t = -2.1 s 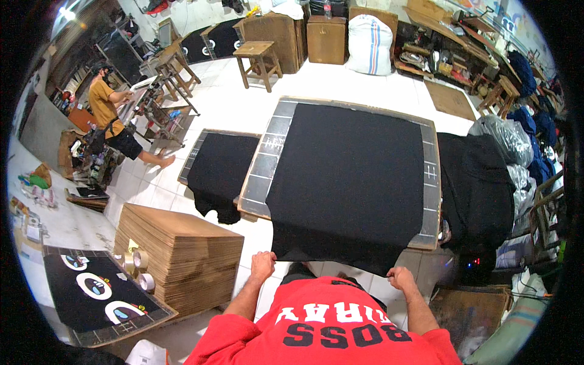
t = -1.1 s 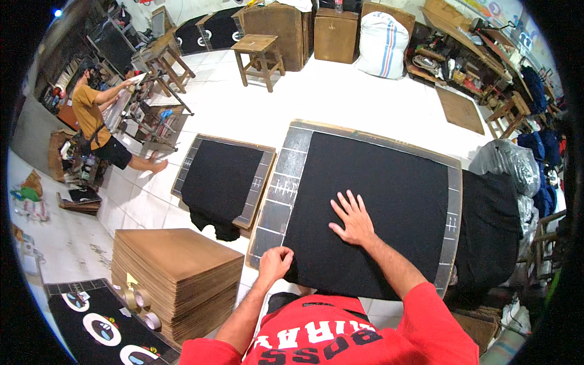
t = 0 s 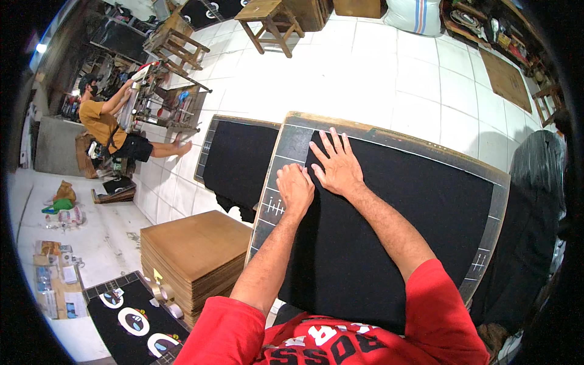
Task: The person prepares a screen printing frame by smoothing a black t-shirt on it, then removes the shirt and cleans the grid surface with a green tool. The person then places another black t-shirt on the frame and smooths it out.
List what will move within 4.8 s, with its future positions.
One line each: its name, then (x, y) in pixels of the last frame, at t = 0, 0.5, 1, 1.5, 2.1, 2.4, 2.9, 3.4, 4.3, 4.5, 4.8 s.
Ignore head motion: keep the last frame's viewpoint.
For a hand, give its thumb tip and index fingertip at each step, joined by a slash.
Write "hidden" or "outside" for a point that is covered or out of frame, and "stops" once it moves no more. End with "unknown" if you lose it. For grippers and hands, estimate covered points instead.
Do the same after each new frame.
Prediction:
black t-shirt: (388, 228) (390, 229) (384, 228) (377, 231) (365, 240) (366, 250) (383, 258) (392, 256) (399, 241) (406, 235) (406, 232)
left hand: (304, 168)/(299, 170) (308, 168)/(302, 168) (298, 212)/(292, 202) (293, 253)/(287, 241) (287, 271)/(281, 258) (271, 265)/(267, 254) (312, 270)/(307, 253) (339, 299)/(346, 279) (450, 239)/(459, 212) (471, 207)/(478, 183) (475, 195)/(483, 174)
right hand: (313, 166)/(313, 142) (312, 178)/(308, 156) (306, 215)/(300, 194) (301, 253)/(293, 233) (296, 280)/(287, 263) (291, 298)/(281, 282) (325, 307)/(326, 296) (416, 330)/(411, 323) (465, 260)/(466, 261) (472, 231)/(475, 233) (476, 208)/(479, 211)

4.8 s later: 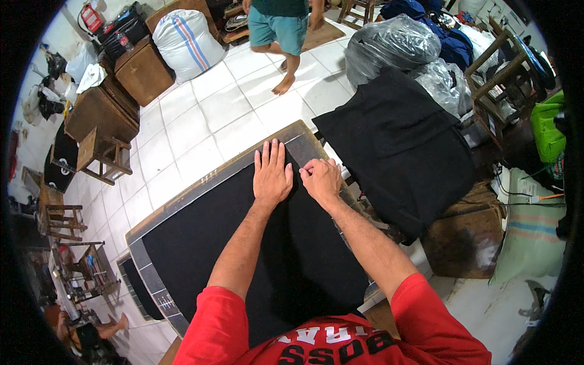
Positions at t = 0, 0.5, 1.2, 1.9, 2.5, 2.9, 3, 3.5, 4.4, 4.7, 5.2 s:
black t-shirt: (255, 248) (232, 259) (233, 254) (241, 255) (259, 256) (265, 260) (265, 262) (267, 272) (247, 301) (241, 291) (235, 290)
left hand: (290, 165)/(280, 144) (300, 164)/(290, 143) (306, 176)/(300, 155) (319, 212)/(314, 188) (332, 240)/(332, 217) (343, 266)/(345, 245) (345, 271)/(349, 250) (355, 291)/(362, 272) (335, 320)/(341, 303) (316, 322)/(314, 303) (251, 317)/(232, 304)
right hand: (302, 171)/(307, 170) (312, 163)/(317, 164) (321, 161)/(326, 154) (324, 190)/(332, 179) (340, 217)/(347, 207) (353, 245)/(361, 236) (356, 252)/(364, 244) (362, 264)/(374, 254) (346, 270)/(358, 252) (327, 274)/(337, 253) (311, 274)/(329, 253)

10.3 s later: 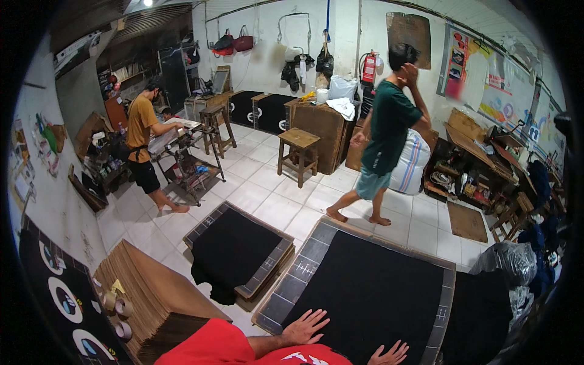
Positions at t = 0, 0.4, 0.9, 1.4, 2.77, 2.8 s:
left hand: (322, 335)/(329, 318) (321, 334)/(327, 318) (312, 330)/(320, 316) (318, 329)/(313, 310) (307, 337)/(274, 314) (307, 337)/(274, 313)
right hand: (384, 345)/(402, 340) (381, 345)/(401, 339) (399, 337)/(419, 337) (391, 351)/(413, 348) (394, 280)/(409, 268) (385, 287)/(401, 273)

